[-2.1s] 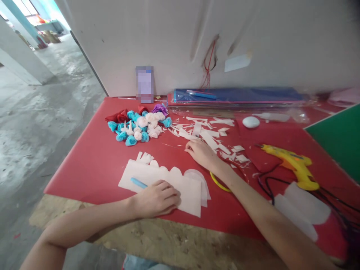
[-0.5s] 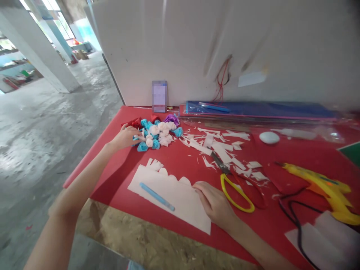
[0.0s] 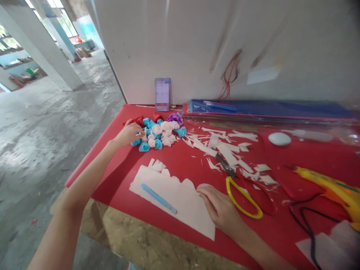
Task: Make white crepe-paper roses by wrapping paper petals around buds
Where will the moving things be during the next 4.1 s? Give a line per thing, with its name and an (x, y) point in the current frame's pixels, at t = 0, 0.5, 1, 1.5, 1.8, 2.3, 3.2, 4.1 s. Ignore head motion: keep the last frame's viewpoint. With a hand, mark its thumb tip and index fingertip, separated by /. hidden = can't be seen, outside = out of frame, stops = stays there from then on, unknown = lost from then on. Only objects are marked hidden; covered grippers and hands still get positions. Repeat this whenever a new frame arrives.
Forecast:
white paper rose: (144, 137) (142, 138) (145, 123) (145, 126) stops
white paper rose: (139, 135) (139, 135) (139, 135) (139, 135) (138, 135) (138, 132) (151, 120) (152, 121)
left hand: (145, 137)/(144, 136) (144, 140)/(148, 139) (146, 125)/(148, 122) (138, 125)/(140, 125) (142, 137)/(139, 135) (140, 131)/(139, 130) (152, 119)/(151, 119) (170, 170)/(172, 172)

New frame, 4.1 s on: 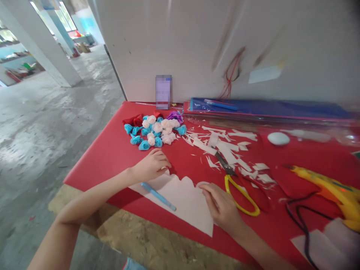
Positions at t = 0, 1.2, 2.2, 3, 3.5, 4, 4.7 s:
thin wire stem: (194, 187) (188, 194) (189, 195) (190, 195) (211, 182) (220, 182) (217, 191)
white crepe-paper petal: hidden hidden hidden (172, 171) (204, 176) (213, 174) (211, 185)
left hand: (169, 167)/(171, 170) (172, 173)/(172, 171) (175, 175)/(171, 178) (170, 167)/(170, 169) (202, 169)/(200, 170) (209, 173)/(214, 171) (209, 180)/(213, 181)
right hand: (205, 191)/(198, 188) (202, 197)/(201, 204) (202, 198)/(201, 204) (201, 198)/(200, 204) (215, 188)/(208, 186) (226, 186)/(214, 181) (218, 190)/(213, 188)

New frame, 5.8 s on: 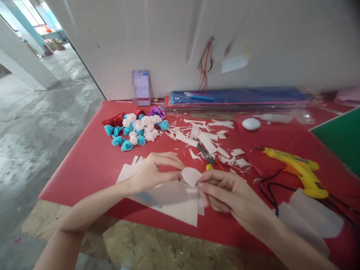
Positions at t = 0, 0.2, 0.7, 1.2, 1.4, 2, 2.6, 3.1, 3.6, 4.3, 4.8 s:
thin wire stem: (197, 184) (196, 187) (196, 186) (198, 186) (201, 191) (213, 208) (198, 190) (198, 188) (197, 184) (200, 191) (199, 188)
left hand: (184, 173)/(189, 174) (190, 182)/(191, 183) (190, 184)/(186, 184) (183, 172)/(180, 174) (184, 176)/(186, 171) (186, 184)/(191, 192) (190, 180)/(190, 185) (189, 181)/(184, 169) (182, 169)/(176, 162) (190, 185)/(195, 184) (189, 182)/(188, 183)
right hand: (197, 184)/(197, 189) (195, 187)/(198, 192) (194, 190)/(191, 190) (193, 185)/(197, 192) (193, 185)/(200, 193) (190, 191)/(196, 198) (192, 185)/(197, 197) (190, 186)/(192, 193) (195, 184)/(196, 194) (192, 187)/(198, 197) (190, 187)/(190, 192)

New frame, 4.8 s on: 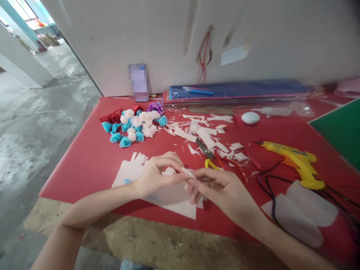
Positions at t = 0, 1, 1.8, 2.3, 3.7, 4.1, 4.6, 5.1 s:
thin wire stem: (197, 182) (194, 185) (195, 186) (193, 188) (193, 187) (195, 189) (207, 211) (197, 195)
white crepe-paper petal: (189, 173) (187, 177) (186, 179) (185, 181) (187, 180) (188, 182) (189, 185) (188, 185)
left hand: (187, 177)/(186, 177) (189, 180)/(182, 180) (189, 184)/(183, 183) (190, 185)/(183, 186) (192, 185)/(189, 183) (192, 187)/(189, 185) (192, 193)/(194, 192) (192, 191)/(188, 190)
right hand: (188, 182)/(189, 186) (191, 182)/(188, 190) (194, 184)/(190, 192) (195, 187)/(188, 189) (196, 183)/(189, 190) (195, 186)/(192, 202) (193, 195)/(199, 210) (192, 192)/(190, 207)

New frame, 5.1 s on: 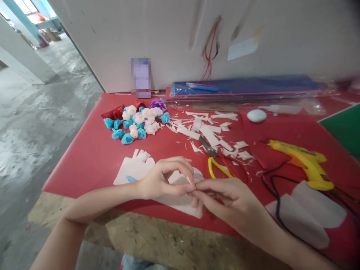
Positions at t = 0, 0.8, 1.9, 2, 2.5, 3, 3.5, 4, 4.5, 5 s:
thin wire stem: (200, 193) (201, 189) (199, 188) (198, 187) (195, 178) (204, 187) (210, 194) (211, 195) (215, 196) (214, 196)
white crepe-paper petal: (192, 183) (198, 185) (194, 183) (193, 182) (191, 175) (185, 187) hidden hidden hidden hidden
left hand: (195, 189)/(192, 188) (197, 188)/(198, 185) (195, 186)/(192, 186) (196, 186)/(192, 186) (192, 174)/(185, 178) (160, 154)/(161, 156) (151, 161)/(153, 164) (163, 167)/(163, 165) (161, 160)/(162, 162) (162, 166)/(164, 169)
right hand: (195, 191)/(193, 205) (210, 193)/(197, 199) (200, 185)/(192, 194) (202, 184)/(192, 190) (203, 181)/(192, 180) (185, 186)/(183, 197) (186, 199)/(183, 212) (188, 200)/(185, 215) (185, 204)/(179, 212) (185, 202)/(177, 211)

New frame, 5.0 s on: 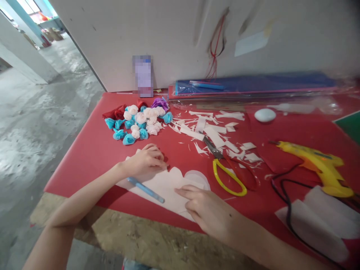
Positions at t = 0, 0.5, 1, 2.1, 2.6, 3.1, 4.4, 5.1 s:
thin wire stem: (219, 200) (220, 200) (219, 199) (219, 199) (219, 198) (206, 187) (219, 183) (220, 183)
white crepe-paper petal: hidden hidden hidden (162, 166) (163, 162) (194, 178) (207, 179) (208, 177)
left hand: (164, 168)/(166, 171) (164, 169)/(167, 171) (164, 170)/(166, 171) (164, 164)/(165, 166) (161, 159)/(164, 160) (190, 174)/(190, 170) (208, 181)/(206, 187) (206, 182)/(206, 183)
right hand: (188, 206)/(180, 214) (188, 205)/(181, 215) (189, 206)/(182, 216) (190, 205)/(184, 218) (188, 204)/(183, 215) (201, 186)/(196, 192) (208, 182)/(206, 182) (208, 183)/(208, 183)

